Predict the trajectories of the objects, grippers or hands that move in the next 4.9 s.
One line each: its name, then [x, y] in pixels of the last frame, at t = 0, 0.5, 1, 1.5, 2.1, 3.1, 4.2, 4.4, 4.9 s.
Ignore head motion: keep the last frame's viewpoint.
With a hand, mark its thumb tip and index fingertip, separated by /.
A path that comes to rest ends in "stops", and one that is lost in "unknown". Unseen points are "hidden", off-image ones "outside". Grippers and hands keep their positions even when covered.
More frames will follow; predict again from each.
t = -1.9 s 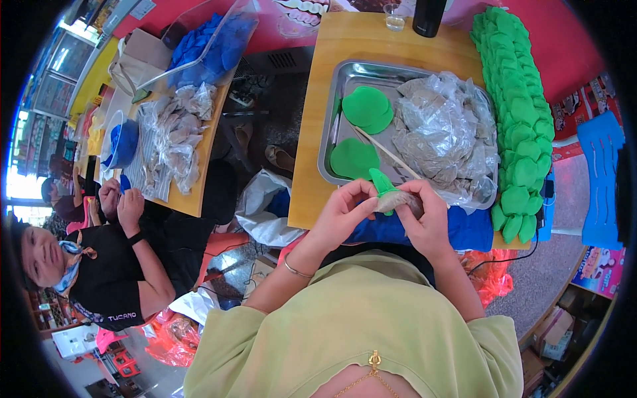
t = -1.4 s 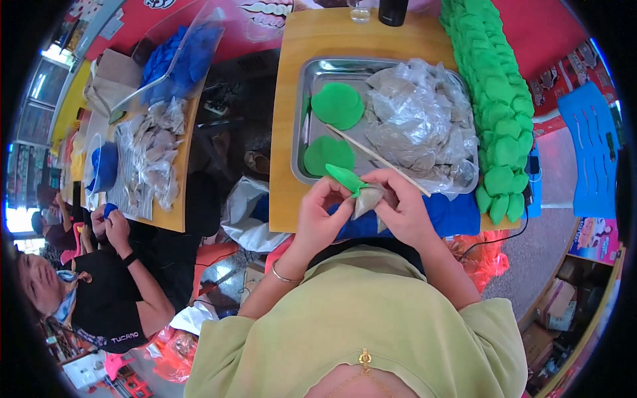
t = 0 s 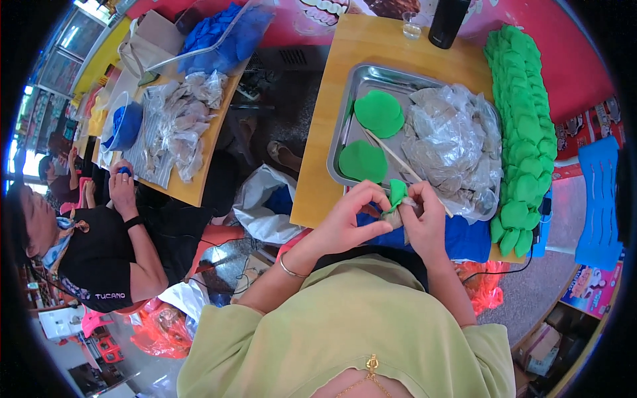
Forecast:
green fabric pouch: [397, 192] [386, 187] [394, 188] [392, 187] [390, 191] [392, 185] [374, 195] [375, 198] [385, 196]
small plastic packet of sand: [397, 214] [399, 210] [403, 204] [400, 202] [406, 207] [408, 201] [400, 198] [400, 200] [405, 205]
left hand: [391, 222]/[388, 209] [386, 207]/[380, 197] [390, 214]/[386, 200] [386, 205]/[380, 197] [386, 204]/[384, 202] [389, 206]/[386, 200] [378, 202]/[370, 183] [376, 200]/[368, 185] [388, 209]/[377, 201]
right hand: [403, 200]/[409, 196] [396, 210]/[401, 191] [402, 204]/[407, 189] [401, 205]/[408, 194] [403, 204]/[408, 196] [399, 199]/[412, 187] [394, 194]/[399, 183] [394, 201]/[399, 192] [398, 201]/[408, 193]

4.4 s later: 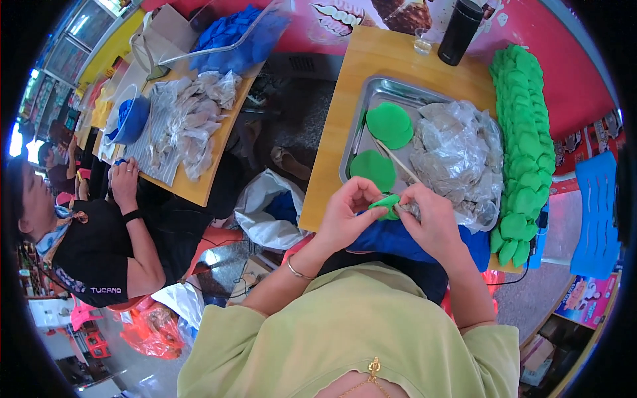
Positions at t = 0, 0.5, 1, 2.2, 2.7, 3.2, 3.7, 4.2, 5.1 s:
green fabric pouch: [386, 205] [395, 204] [388, 220] [382, 218] [388, 215] [391, 209] [394, 208] [394, 208] [388, 226]
small plastic packet of sand: [409, 208] [413, 213] [412, 233] [411, 236] [414, 228] [418, 223] [425, 221] [427, 221] [404, 223]
left hand: [387, 207]/[380, 192] [397, 217]/[387, 208] [399, 222]/[391, 220] [386, 207]/[392, 205] [393, 210]/[396, 202] [399, 213]/[398, 196] [399, 214]/[401, 196] [398, 214]/[402, 196] [389, 226]/[388, 218]
right hand: [403, 209]/[409, 200] [407, 209]/[417, 202] [411, 232]/[411, 219] [404, 230]/[403, 219] [405, 221]/[409, 211] [407, 217]/[409, 205] [412, 218]/[413, 211] [413, 221]/[416, 208] [407, 226]/[406, 215]

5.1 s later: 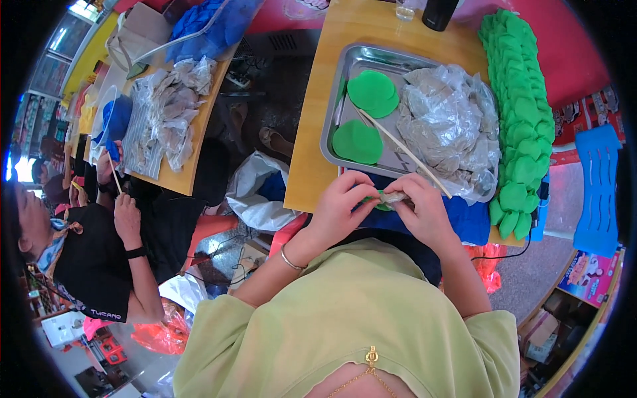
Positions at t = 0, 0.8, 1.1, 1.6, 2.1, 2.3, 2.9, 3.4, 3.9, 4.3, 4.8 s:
small plastic packet of sand: [394, 197] [387, 194] [386, 195] [384, 196] [382, 197] [389, 205] [382, 207] [382, 206] [373, 208] hidden hidden
left hand: [377, 201]/[376, 192] [366, 202]/[365, 198] [364, 200]/[364, 197] [362, 201]/[363, 196] [361, 199]/[363, 194] [370, 210]/[372, 203] [366, 214]/[370, 203] [377, 211]/[379, 203] [368, 213]/[365, 208] [379, 216]/[374, 208] [383, 216]/[376, 210]
right hand: [397, 199]/[395, 188] [391, 195]/[391, 185] [384, 202]/[383, 195] [377, 206]/[380, 198] [385, 205]/[384, 191] [388, 204]/[389, 194] [387, 210]/[392, 193] [388, 205]/[391, 188] [388, 204]/[390, 193] [394, 203]/[393, 198] [398, 210]/[393, 203]

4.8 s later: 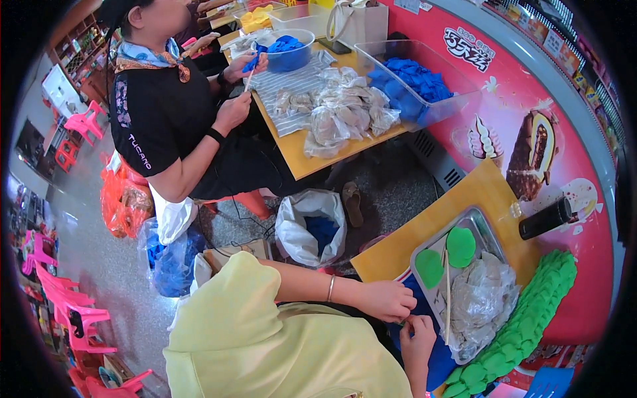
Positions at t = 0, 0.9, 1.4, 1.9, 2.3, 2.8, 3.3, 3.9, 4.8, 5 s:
small plastic packet of sand: hidden [397, 317] [400, 315] [396, 316] [394, 312] [391, 318] [404, 307] [402, 303] [402, 304] [398, 307]
left hand: [400, 319]/[400, 312] [393, 319]/[403, 313] [390, 317]/[396, 313] [386, 316]/[393, 314] [387, 311]/[401, 309] [387, 316]/[395, 314] [409, 319]/[427, 293] [407, 307]/[422, 295] [403, 309]/[423, 292] [401, 315]/[419, 298]
right hand: [409, 323]/[411, 317] [408, 321]/[413, 319] [408, 315]/[414, 312] [407, 315]/[409, 314] [405, 315]/[407, 314] [406, 318]/[405, 316] [416, 317]/[418, 314] [415, 312]/[418, 314] [410, 314]/[414, 314] [407, 316]/[410, 316]

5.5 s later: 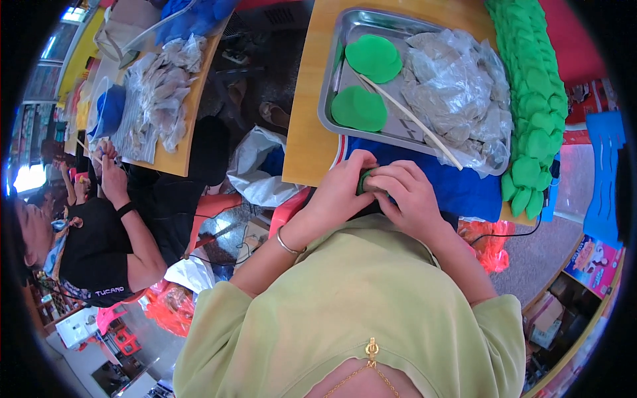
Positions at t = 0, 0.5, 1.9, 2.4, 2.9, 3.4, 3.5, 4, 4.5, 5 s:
green fabric pouch: [363, 180] [370, 173] [372, 171] [375, 173] [382, 174] [378, 173] [380, 171] [386, 179] [380, 178] [379, 182]
small plastic packet of sand: [374, 184] [379, 185] [386, 182] [386, 182] [386, 181] [386, 186] [386, 187] [385, 192] [378, 192] [378, 191]
left hand: [378, 189]/[374, 161] [369, 190]/[363, 181] [373, 185]/[369, 176] [370, 184]/[368, 178] [371, 185]/[376, 178] [367, 191]/[370, 182] [368, 191]/[369, 185] [375, 197]/[378, 188] [371, 196]/[373, 186] [373, 193]/[368, 184]
right hand: [388, 185]/[384, 174] [389, 187]/[385, 175] [386, 176]/[390, 169] [386, 179]/[388, 170] [397, 178]/[398, 169] [392, 186]/[390, 179] [394, 183]/[393, 177] [399, 189]/[398, 182] [388, 191]/[390, 186] [391, 197]/[388, 189]

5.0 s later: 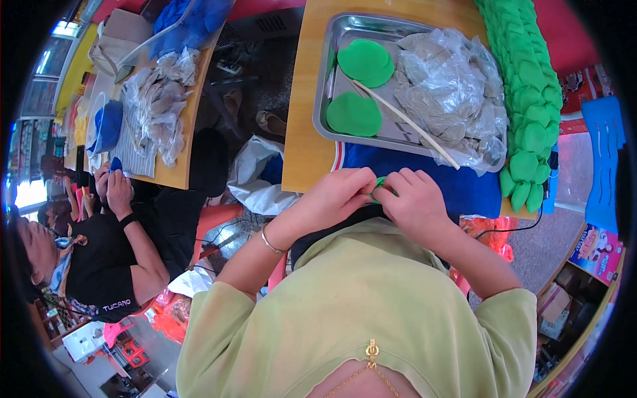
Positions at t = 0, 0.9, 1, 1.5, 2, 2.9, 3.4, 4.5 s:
green fabric pouch: [378, 186] [378, 193] [378, 208] [378, 222] [385, 182] [371, 140] [387, 130] [428, 132]
left hand: [372, 197]/[367, 188] [365, 203]/[367, 199] [364, 213]/[366, 207] [375, 247]/[372, 228] [385, 197]/[397, 162] [371, 150]/[372, 116] [390, 136]/[383, 117] [319, 80]/[413, 71]
right hand: [391, 199]/[387, 192] [399, 203]/[395, 199] [401, 213]/[400, 210] [395, 237]/[397, 228] [405, 207]/[416, 180] [384, 176]/[383, 138] [396, 144]/[415, 125] [455, 104]/[454, 98]

